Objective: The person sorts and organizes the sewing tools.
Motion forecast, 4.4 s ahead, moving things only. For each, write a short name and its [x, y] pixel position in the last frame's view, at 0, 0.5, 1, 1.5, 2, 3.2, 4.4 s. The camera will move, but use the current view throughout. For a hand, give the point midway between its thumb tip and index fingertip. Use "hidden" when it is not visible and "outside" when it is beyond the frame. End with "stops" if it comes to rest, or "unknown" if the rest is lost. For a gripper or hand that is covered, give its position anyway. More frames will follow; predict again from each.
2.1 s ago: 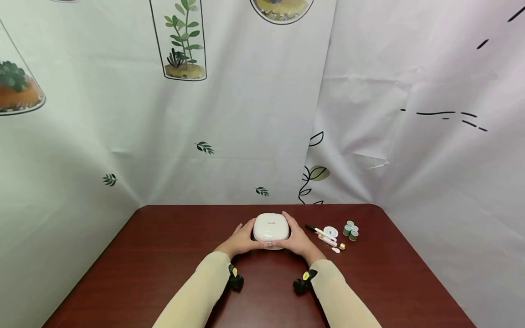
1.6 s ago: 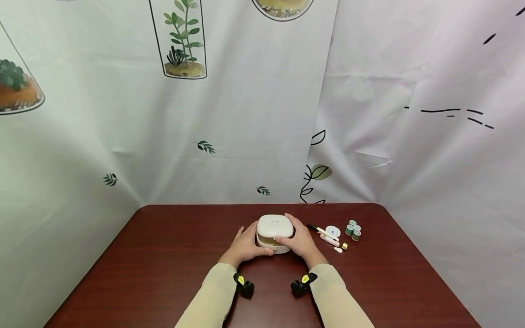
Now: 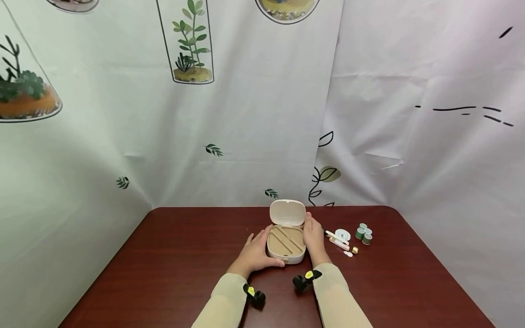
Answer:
right hand: [302, 221] [302, 222] [298, 220] [300, 220] [302, 219] [295, 233] [290, 246]

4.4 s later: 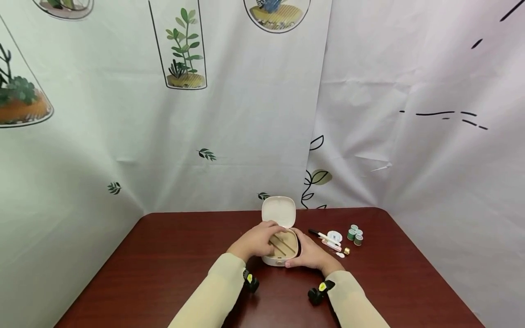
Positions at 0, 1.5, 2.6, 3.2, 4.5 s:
tan divided tray: [282, 243] [262, 232] [235, 232] [237, 232] [228, 233]
left hand: [275, 243] [255, 236] [231, 239] [233, 226] [265, 250]

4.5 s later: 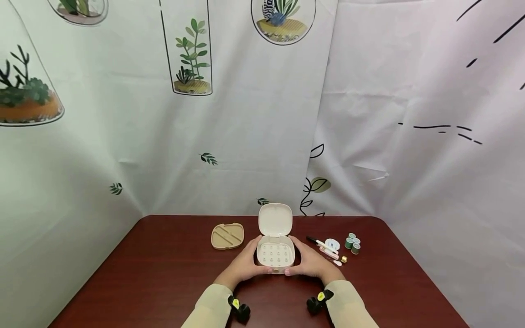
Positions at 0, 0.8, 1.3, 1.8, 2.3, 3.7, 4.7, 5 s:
pale blue thread spool: [357, 241] [357, 241] [357, 241] [355, 239] [355, 240] [327, 228] [280, 232] [277, 239]
right hand: [282, 255] [365, 234] [360, 242] [357, 240] [356, 242] [327, 225] [277, 232] [272, 239]

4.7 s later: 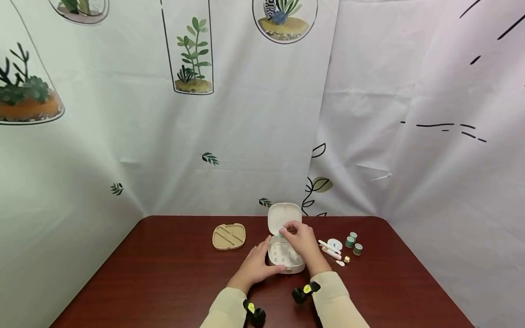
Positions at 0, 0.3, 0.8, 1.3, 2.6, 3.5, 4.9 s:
pale blue thread spool: [282, 232] [278, 239] [275, 243] stops
light green thread spool: [354, 236] [354, 236] [354, 236] [354, 236] hidden [353, 234] [312, 221]
right hand: [279, 232] [274, 239] [270, 245] [270, 244] [347, 219] [351, 234] [309, 218]

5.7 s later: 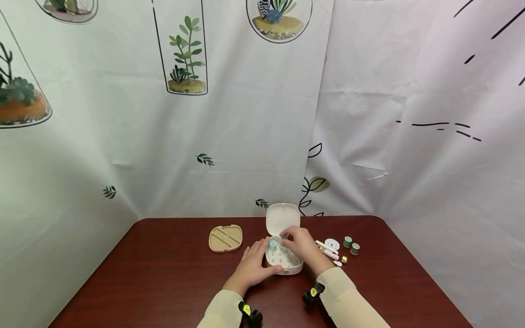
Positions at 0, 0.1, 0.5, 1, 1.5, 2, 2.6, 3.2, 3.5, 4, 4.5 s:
green thread spool: [347, 241] [347, 241] [347, 241] [347, 241] [347, 241] [347, 241] [347, 241] [348, 241] [343, 234] [322, 227] [304, 232]
right hand: [277, 243] [277, 244] [274, 248] [273, 247] [277, 244] [313, 224] [345, 233] [345, 241] [341, 233] [318, 227] [299, 232]

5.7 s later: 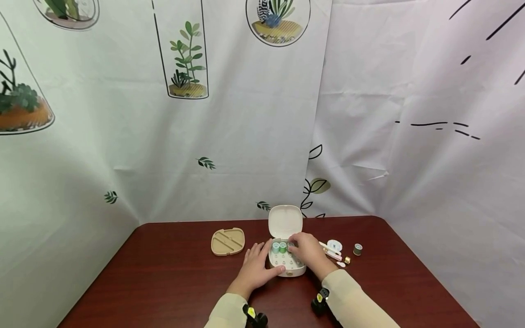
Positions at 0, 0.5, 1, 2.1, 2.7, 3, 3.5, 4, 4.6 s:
dark olive thread spool: [358, 249] [358, 249] [358, 249] [358, 249] [354, 244] [340, 236] [318, 235] [302, 241] [298, 245]
right hand: [285, 250] [284, 250] [295, 239] [352, 249] [349, 245] [335, 237] [313, 236] [296, 243] [292, 250]

